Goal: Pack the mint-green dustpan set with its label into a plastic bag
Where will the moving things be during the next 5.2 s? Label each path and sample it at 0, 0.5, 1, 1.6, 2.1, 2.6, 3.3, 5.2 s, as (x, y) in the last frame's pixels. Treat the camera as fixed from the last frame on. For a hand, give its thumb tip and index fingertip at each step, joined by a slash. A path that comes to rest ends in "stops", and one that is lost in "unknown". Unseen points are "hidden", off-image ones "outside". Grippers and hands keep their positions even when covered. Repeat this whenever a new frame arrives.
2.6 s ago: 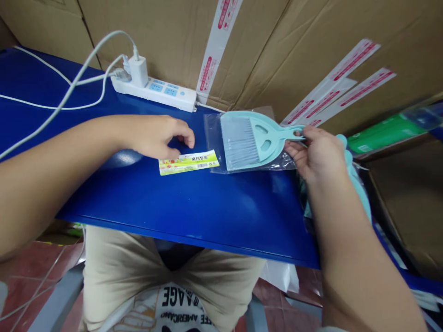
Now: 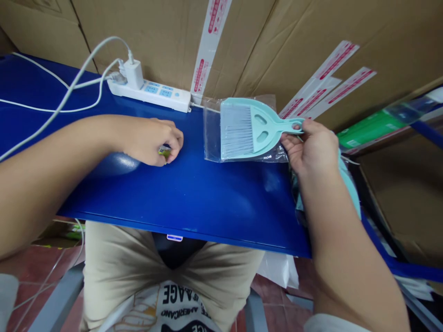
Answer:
mint-green dustpan and brush set: (252, 129) (245, 128) (225, 124) (221, 137) (209, 119) (193, 99) (207, 146) (204, 158)
yellow-green paper label: (164, 152) (146, 151) stops
clear plastic bag: (240, 130) (233, 129) (216, 125) (223, 141) (239, 140) (254, 139) stops
left hand: (163, 161)/(164, 166) (197, 123)/(198, 122) (194, 121)/(189, 129) (198, 130)/(191, 134) (185, 111)/(176, 115) (169, 86)/(161, 95) (184, 130)/(181, 133) (177, 144)/(186, 141)
right hand: (296, 126)/(302, 123) (287, 122)/(296, 121) (269, 118)/(272, 123) (247, 133)/(250, 139) unknown

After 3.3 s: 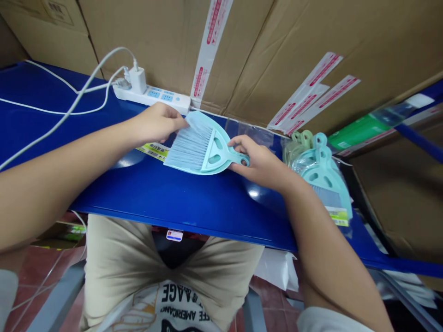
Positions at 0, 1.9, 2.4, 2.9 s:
mint-green dustpan and brush set: (206, 147) (203, 158) stops
left hand: (185, 132)/(182, 135) (178, 144)/(186, 142) (177, 144)/(186, 142) (184, 142)/(188, 136)

